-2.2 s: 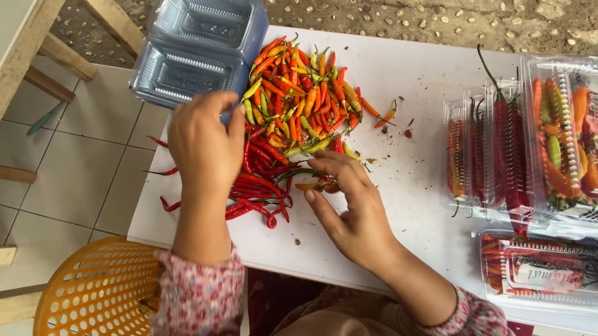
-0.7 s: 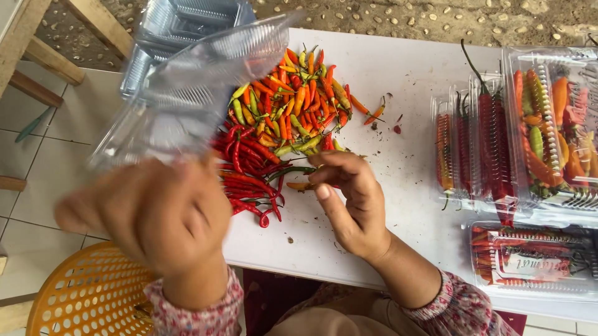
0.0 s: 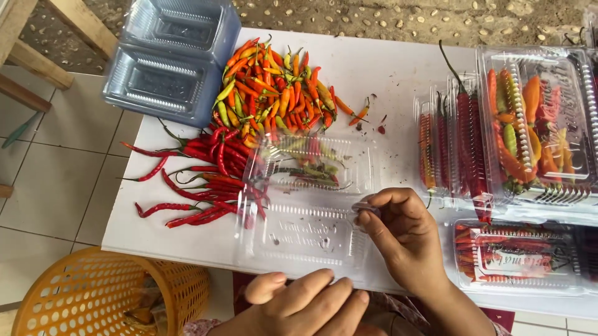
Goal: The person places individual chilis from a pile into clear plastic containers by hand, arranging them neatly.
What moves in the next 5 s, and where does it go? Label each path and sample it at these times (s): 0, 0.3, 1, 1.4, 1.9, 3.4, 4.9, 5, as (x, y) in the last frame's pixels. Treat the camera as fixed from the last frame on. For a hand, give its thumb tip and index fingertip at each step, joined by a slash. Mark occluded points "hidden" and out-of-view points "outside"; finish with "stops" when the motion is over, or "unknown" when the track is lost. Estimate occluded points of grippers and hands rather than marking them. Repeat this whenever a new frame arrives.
clear plastic clamshell container: (306, 198) (314, 209) (307, 244) (315, 249) (315, 254) (314, 264) (311, 267) (311, 268)
clear plastic clamshell container: (306, 196) (314, 207) (307, 239) (316, 244) (317, 249) (315, 259) (311, 263) (312, 263)
left hand: (379, 332)/(360, 291) (294, 194)/(285, 178) (370, 217)/(340, 201) (382, 238)/(343, 216) (379, 235)/(346, 216) (340, 208)/(343, 178) (338, 200)/(350, 202) (347, 206)/(346, 206)
right hand: (363, 217)/(371, 206) (370, 221)/(382, 180) (395, 256)/(376, 205) (424, 237)/(387, 212) (414, 241)/(389, 215) (360, 238)/(355, 203) (361, 241)/(365, 201) (360, 240)/(366, 203)

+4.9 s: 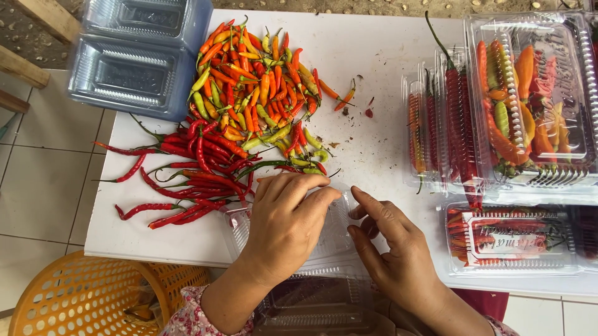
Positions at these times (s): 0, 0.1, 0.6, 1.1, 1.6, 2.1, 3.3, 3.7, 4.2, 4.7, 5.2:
clear plastic clamshell container: (301, 263) (301, 264) (301, 264) (303, 250) (303, 242) (303, 242) (303, 242) (303, 242) (298, 232) stops
clear plastic clamshell container: (299, 260) (299, 261) (299, 261) (270, 237) (275, 177) (283, 154) (157, 60) (158, 35) (141, 37) (136, 42) (136, 42)
left hand: (326, 193)/(338, 193) (335, 198)/(334, 198) (334, 211)/(342, 214) (248, 276)/(252, 239) (292, 158)/(284, 158) (235, 159)/(222, 135) (113, 83)/(100, 49) (78, 48)/(71, 15) (69, 26)/outside (167, 23)/(169, 19) (282, 137)/(276, 144)
right hand: (354, 232)/(355, 191) (353, 231)/(357, 192) (364, 225)/(349, 203) (348, 223)/(353, 182) (334, 218)/(347, 169) (333, 191)/(335, 154) (311, 191)/(304, 147) (312, 198)/(300, 176) (309, 208)/(303, 199) (316, 201)/(305, 190) (332, 179)/(324, 159)

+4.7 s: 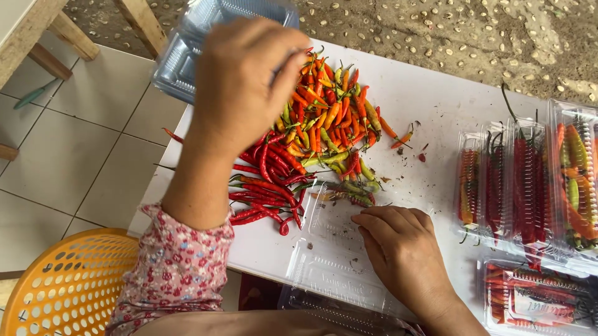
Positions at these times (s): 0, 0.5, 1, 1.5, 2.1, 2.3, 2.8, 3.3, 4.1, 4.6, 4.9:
clear plastic clamshell container: (341, 257) (347, 261) (346, 269) (350, 266) (352, 267) (353, 267) (346, 269) stops
small red-orange chili: hidden hidden hidden hidden (354, 164) (367, 159) (347, 222) (339, 215) stops
small red chili: hidden hidden hidden hidden hidden (377, 170) (369, 190) (359, 173) (358, 175) (373, 203) (350, 211)
left hand: (300, 51)/(304, 49) (346, 165)/(338, 170) (329, 176)/(337, 185) (352, 156)/(346, 151) (347, 167)/(349, 156) (361, 164)/(367, 157) (355, 187)/(367, 184) (343, 169)/(347, 170) (337, 161)/(342, 168) (357, 196)/(359, 199) (332, 202)/(337, 202)
right hand: (365, 231)/(356, 218) (386, 213)/(383, 193) (380, 229)/(371, 208) (390, 216)/(381, 197) (379, 220)/(375, 200) (378, 216)/(379, 198) (385, 209)/(381, 204) (354, 224)/(352, 213) (372, 217)/(366, 204) (370, 207)/(379, 195) (357, 222)/(357, 217)

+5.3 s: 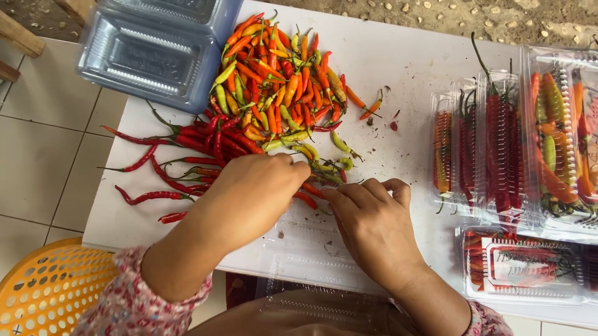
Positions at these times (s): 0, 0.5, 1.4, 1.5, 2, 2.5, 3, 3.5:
small orange chili: hidden hidden (278, 121) (277, 122) (300, 168) (314, 204) (314, 221) (305, 219)
left hand: (280, 183)/(287, 191) (289, 194)/(290, 200) (273, 137)/(278, 127) (274, 133)/(281, 117) (288, 179)/(302, 164) (292, 206)/(300, 201) (315, 230)/(334, 194) (305, 222)/(289, 219)
right hand: (334, 204)/(324, 189) (326, 204)/(316, 190) (325, 154)/(314, 140) (324, 148)/(318, 139) (322, 198)/(318, 194) (336, 215)/(334, 197) (322, 231)/(319, 218) (323, 231)/(317, 218)

